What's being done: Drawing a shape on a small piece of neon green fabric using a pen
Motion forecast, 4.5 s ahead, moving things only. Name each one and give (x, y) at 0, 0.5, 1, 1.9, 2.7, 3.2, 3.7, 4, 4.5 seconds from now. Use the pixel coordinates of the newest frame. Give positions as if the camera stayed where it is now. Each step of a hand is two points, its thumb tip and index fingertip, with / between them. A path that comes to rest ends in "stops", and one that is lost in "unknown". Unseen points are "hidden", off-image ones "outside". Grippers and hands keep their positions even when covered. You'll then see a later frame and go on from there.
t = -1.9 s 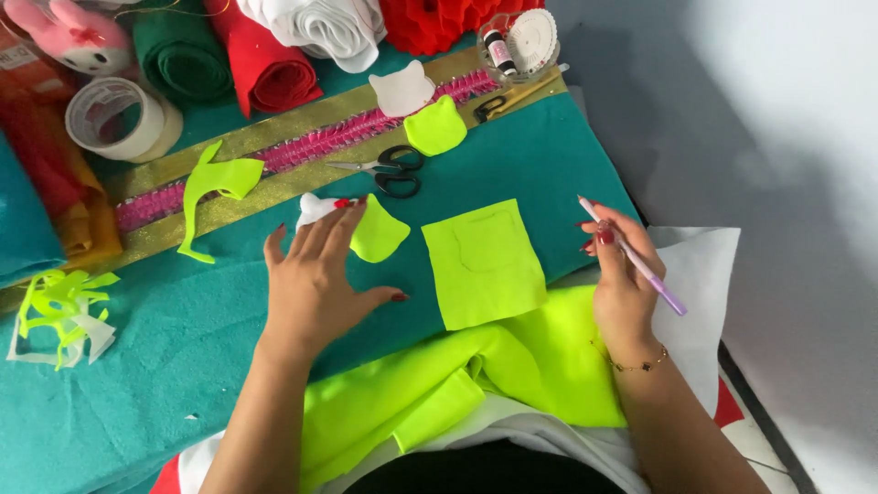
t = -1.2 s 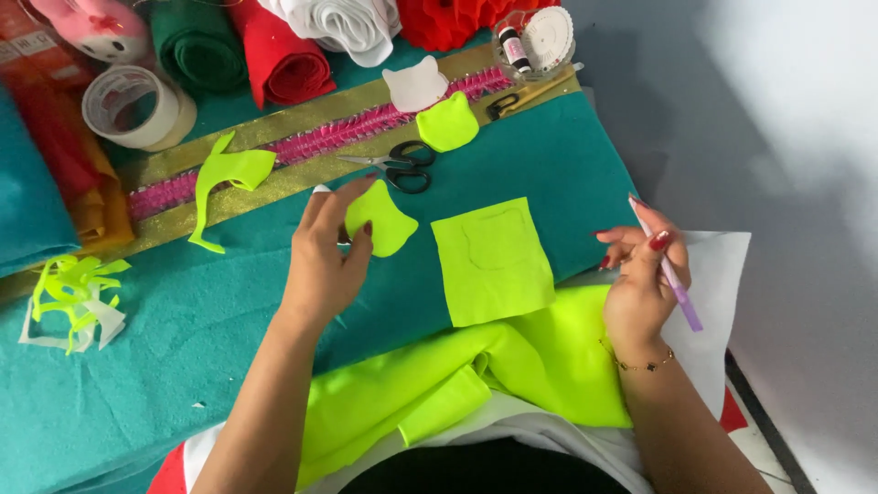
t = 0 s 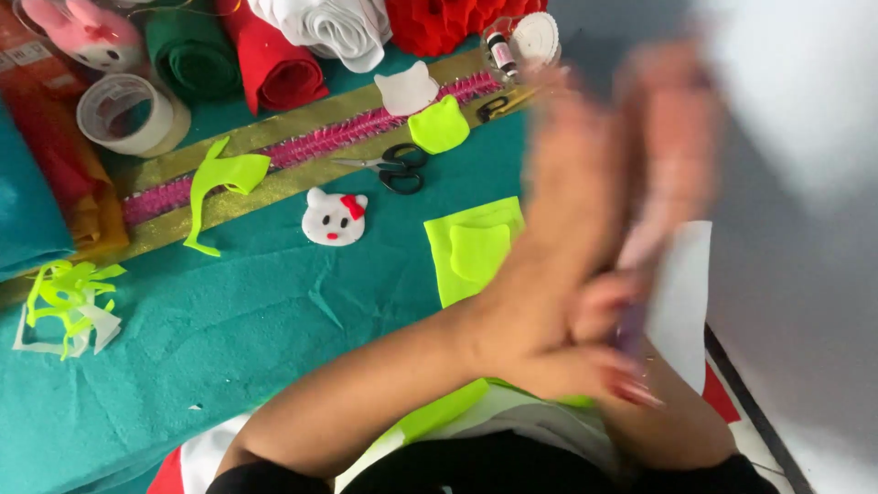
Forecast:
purple and white pen: (637, 268) (575, 240) (550, 230) (594, 184) (546, 208) (534, 205) stops
neon green cat-head cutout: (480, 251) (480, 251) (478, 256) (517, 223) (491, 240) stops
left hand: (610, 344)/(608, 157) (72, 129)/(24, 142) (471, 307)/(473, 292) (474, 317)/(477, 312) (476, 318)/(481, 311) (477, 319)/(481, 296) (479, 318)/(489, 291) (479, 317)/(489, 266) (476, 313)/(492, 262)
right hand: (606, 298)/(701, 112) (822, 195)/(839, 161) (511, 246)/(527, 228) (546, 207)/(568, 178) (519, 225)/(521, 198) (514, 223)/(513, 200) stops

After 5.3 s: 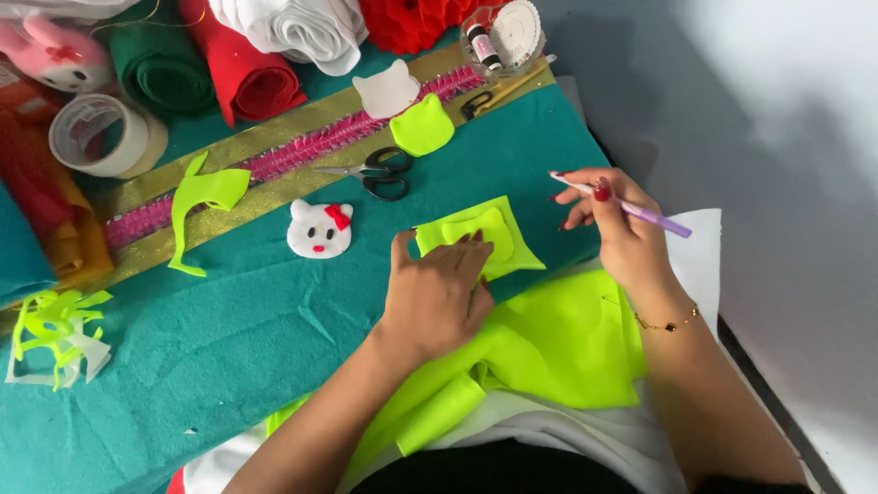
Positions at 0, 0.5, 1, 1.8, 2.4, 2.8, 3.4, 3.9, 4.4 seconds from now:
purple and white pen: (621, 204) (588, 268) (597, 225) (548, 251) (536, 254) (604, 215) (579, 213) stops
left hand: (473, 286)/(488, 249) (478, 244)/(483, 240) (494, 244)/(483, 222) (498, 239)/(483, 220) (493, 264)/(503, 233) (491, 266)/(500, 233) (476, 281)/(512, 242) (514, 296)/(524, 246) (517, 303)/(523, 247)
right hand: (601, 181)/(566, 180) (559, 257)/(541, 235) (569, 209)/(553, 199) (534, 240)/(522, 235) (522, 249)/(522, 241) (574, 209)/(550, 207) (550, 213)/(540, 213) stops

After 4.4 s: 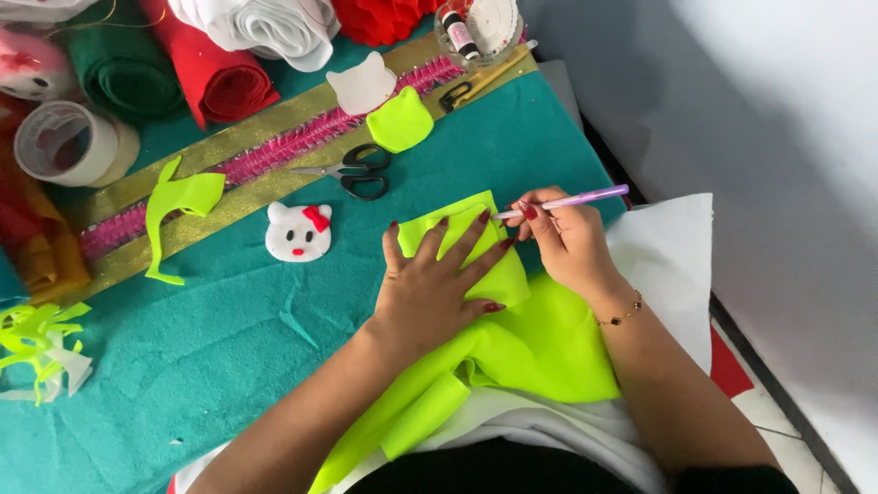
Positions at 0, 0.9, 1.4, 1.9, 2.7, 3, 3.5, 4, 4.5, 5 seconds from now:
purple and white pen: (560, 203) (557, 202) (539, 227) (545, 200) (538, 229) (558, 231) (555, 233) (560, 217) (571, 246) (567, 234)
left hand: (502, 301)/(507, 243) (500, 311)/(508, 246) (501, 313)/(509, 247) (501, 314)/(508, 249) (500, 322)/(510, 262) (501, 332)/(515, 270) (498, 342)/(515, 279) (482, 343)/(493, 253) (483, 303)/(494, 238) (483, 302)/(497, 240)
right hand: (528, 206)/(519, 204) (525, 208)/(519, 207) (513, 231)/(510, 229) (515, 206)/(514, 207) (511, 236)/(515, 231) (525, 236)/(524, 235) (522, 241)/(516, 245) (528, 222)/(522, 232) (535, 243)/(522, 251) (536, 233)/(525, 241)

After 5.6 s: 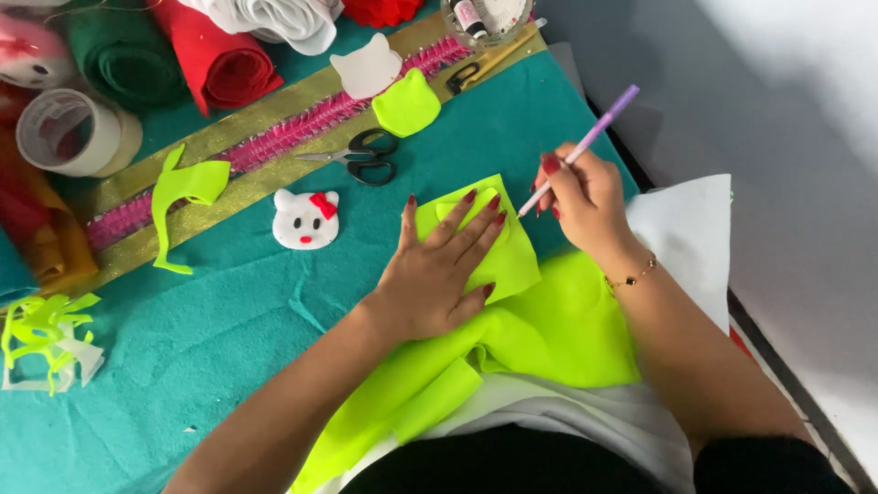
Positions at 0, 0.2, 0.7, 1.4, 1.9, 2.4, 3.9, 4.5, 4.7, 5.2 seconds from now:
purple and white pen: (578, 151) (585, 204) (566, 227) (580, 202) (575, 176) (560, 152) (610, 182) (613, 185) (618, 186) (609, 184)
neon green cat-head cutout: (473, 220) (473, 220) (473, 220) (473, 220) (473, 220) (473, 220) (473, 220) (472, 217) (471, 215) (413, 192)
left hand: (486, 288)/(504, 222) (480, 288)/(504, 222) (477, 289)/(504, 220) (480, 291)/(509, 225) (480, 293)/(508, 225) (480, 293)/(509, 224) (467, 247)/(427, 181) (471, 251)/(447, 207) (458, 240)/(450, 211) (390, 210)/(396, 177)
right hand: (546, 160)/(539, 186) (550, 209)/(537, 226) (533, 227)/(521, 237) (551, 203)/(538, 216) (547, 181)/(536, 194) (534, 164)/(523, 178) (579, 175)/(577, 156) (589, 165)/(581, 154) (594, 165)/(579, 156) (596, 175)/(576, 161)

